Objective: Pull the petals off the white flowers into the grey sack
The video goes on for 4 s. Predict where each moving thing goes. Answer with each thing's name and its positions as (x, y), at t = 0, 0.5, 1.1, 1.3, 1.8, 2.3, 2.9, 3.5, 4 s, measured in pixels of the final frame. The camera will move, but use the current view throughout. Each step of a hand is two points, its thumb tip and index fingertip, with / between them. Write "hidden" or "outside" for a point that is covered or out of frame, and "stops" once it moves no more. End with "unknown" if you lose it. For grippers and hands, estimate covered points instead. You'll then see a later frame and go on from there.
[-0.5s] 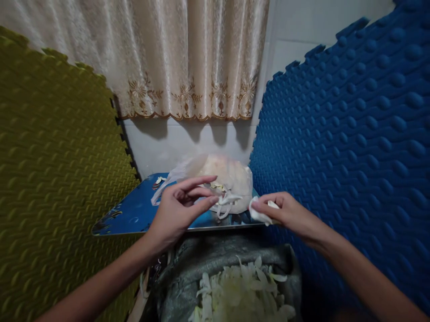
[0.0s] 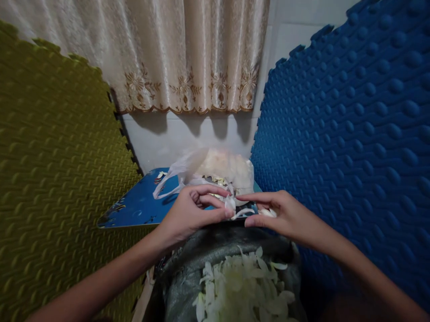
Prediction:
white flower: (232, 207) (240, 215) (256, 208) (247, 199) (241, 202) (238, 199) (236, 202) (239, 210) (239, 209)
left hand: (233, 211)/(229, 195) (237, 214)/(232, 197) (258, 224)/(252, 209) (248, 210)/(242, 205) (243, 215)/(239, 194) (230, 196)/(229, 190) (235, 204)/(233, 190) (237, 207)/(239, 206) (236, 203)/(237, 209)
right hand: (243, 218)/(235, 205) (254, 194)/(251, 201) (254, 179)/(245, 198) (250, 191)/(240, 200) (244, 213)/(244, 212) (249, 197)/(248, 206) (238, 212)/(235, 216) (239, 217)/(248, 220) (243, 210)/(248, 219)

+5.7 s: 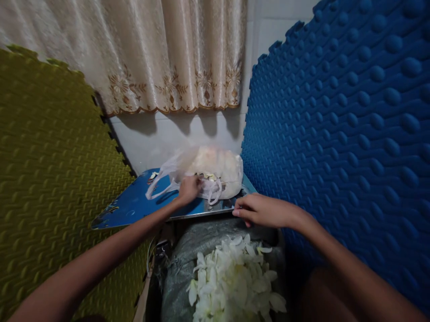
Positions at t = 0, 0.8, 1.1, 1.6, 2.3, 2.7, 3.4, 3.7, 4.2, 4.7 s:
left hand: (207, 181)/(206, 177) (224, 206)/(219, 196) (224, 211)/(218, 200) (225, 204)/(220, 192) (217, 199)/(221, 195) (216, 200)/(217, 204) (225, 208)/(219, 193) (228, 204)/(226, 187) (224, 196)/(226, 188) (224, 202)/(226, 187)
right hand: (234, 212)/(240, 221) (222, 205)/(222, 206) (221, 204)/(215, 203) (220, 197)/(217, 198) (228, 183)/(230, 193) (221, 194)/(221, 199) (221, 202)/(228, 209) (222, 194)/(225, 199) (221, 194)/(230, 194) (220, 194)/(225, 185)

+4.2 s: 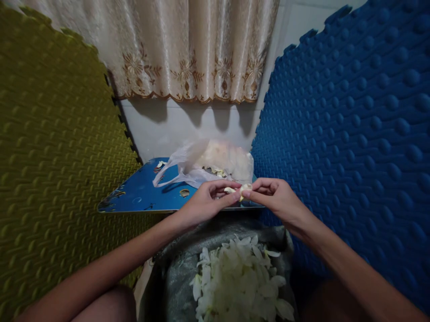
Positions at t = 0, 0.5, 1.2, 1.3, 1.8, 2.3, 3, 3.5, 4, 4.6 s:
white flower with yellow centre: (240, 192) (239, 196) (234, 195) (233, 193) (233, 187) (235, 189) (239, 194) (220, 174) (219, 173) (238, 184)
left hand: (243, 194)/(243, 187) (244, 201)/(245, 185) (241, 194)/(230, 204) (237, 190)/(229, 197) (234, 191)/(232, 197) (234, 198)/(235, 175) (238, 195)/(242, 198) (219, 171)/(220, 180) (218, 173)/(219, 182) (237, 190)/(236, 190)
right hand: (241, 193)/(248, 193) (241, 192)/(244, 183) (238, 193)/(230, 179) (239, 192)/(236, 173) (238, 197)/(239, 182) (239, 196)/(259, 189) (244, 194)/(252, 184) (248, 193)/(257, 187) (247, 208)/(271, 194) (240, 194)/(231, 193)

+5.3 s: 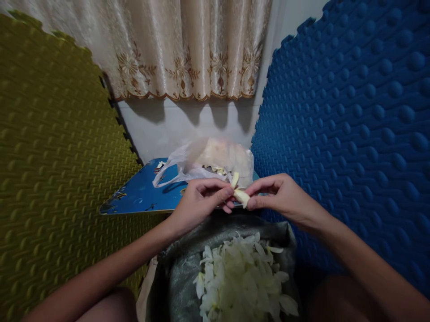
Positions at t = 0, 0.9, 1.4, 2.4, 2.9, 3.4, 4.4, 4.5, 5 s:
white flower with yellow centre: (238, 191) (233, 194) (235, 193) (239, 193) (243, 207) (241, 194) (241, 198) (243, 193) (195, 306)
left hand: (236, 190)/(240, 194) (234, 191)/(234, 191) (232, 191)/(235, 190) (237, 193)/(234, 195) (241, 204)/(239, 206) (230, 191)/(245, 188) (238, 209)/(241, 196) (240, 207)/(241, 194) (233, 210)/(239, 207)
right hand: (242, 205)/(240, 197) (232, 205)/(231, 201) (231, 193)/(234, 198) (242, 217)/(232, 178) (237, 229)/(235, 204) (240, 200)/(247, 197) (239, 202)/(238, 196) (245, 192)/(238, 185) (241, 210)/(235, 207)

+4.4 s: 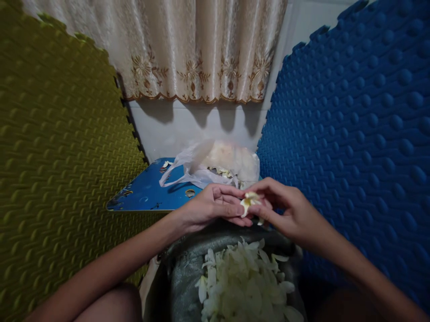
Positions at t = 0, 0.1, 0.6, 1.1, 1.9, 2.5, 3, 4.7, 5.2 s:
white flower with yellow centre: (250, 203) (252, 198) (201, 311) (201, 311) (231, 288) (246, 252) (244, 227) (245, 217) (253, 207)
white flower with yellow centre: hidden hidden hidden hidden hidden hidden (259, 233) (280, 252) (297, 245)
left hand: (248, 214)/(250, 200) (249, 212)/(250, 199) (240, 215)/(246, 212) unknown
right hand: (250, 207)/(248, 201) (256, 197)/(248, 189) (249, 215)/(242, 211) (246, 230)/(249, 232) (256, 247)/(267, 255) (243, 246)/(244, 258) (247, 224)/(247, 219) (242, 224)/(233, 221) (247, 207)/(245, 211)

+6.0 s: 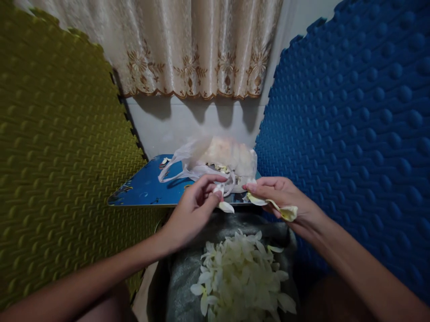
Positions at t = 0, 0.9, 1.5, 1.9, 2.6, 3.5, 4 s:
white flower with yellow centre: (255, 195) (239, 193) (243, 195) hidden hidden hidden hidden
white flower with yellow centre: (287, 212) (291, 217) (289, 217) (277, 207) (236, 201) (238, 210) (247, 204)
left hand: (223, 188)/(224, 180) (235, 206)/(231, 210) (237, 211)/(230, 213) (247, 217)/(253, 208) (236, 199)/(238, 202) (236, 196)/(235, 197) (240, 210)/(237, 193)
right hand: (244, 186)/(247, 194) (244, 196)/(241, 203) (245, 197)/(257, 201) (255, 177)/(252, 196) (240, 196)/(234, 183) (237, 205)/(238, 193) (246, 188)/(244, 177)

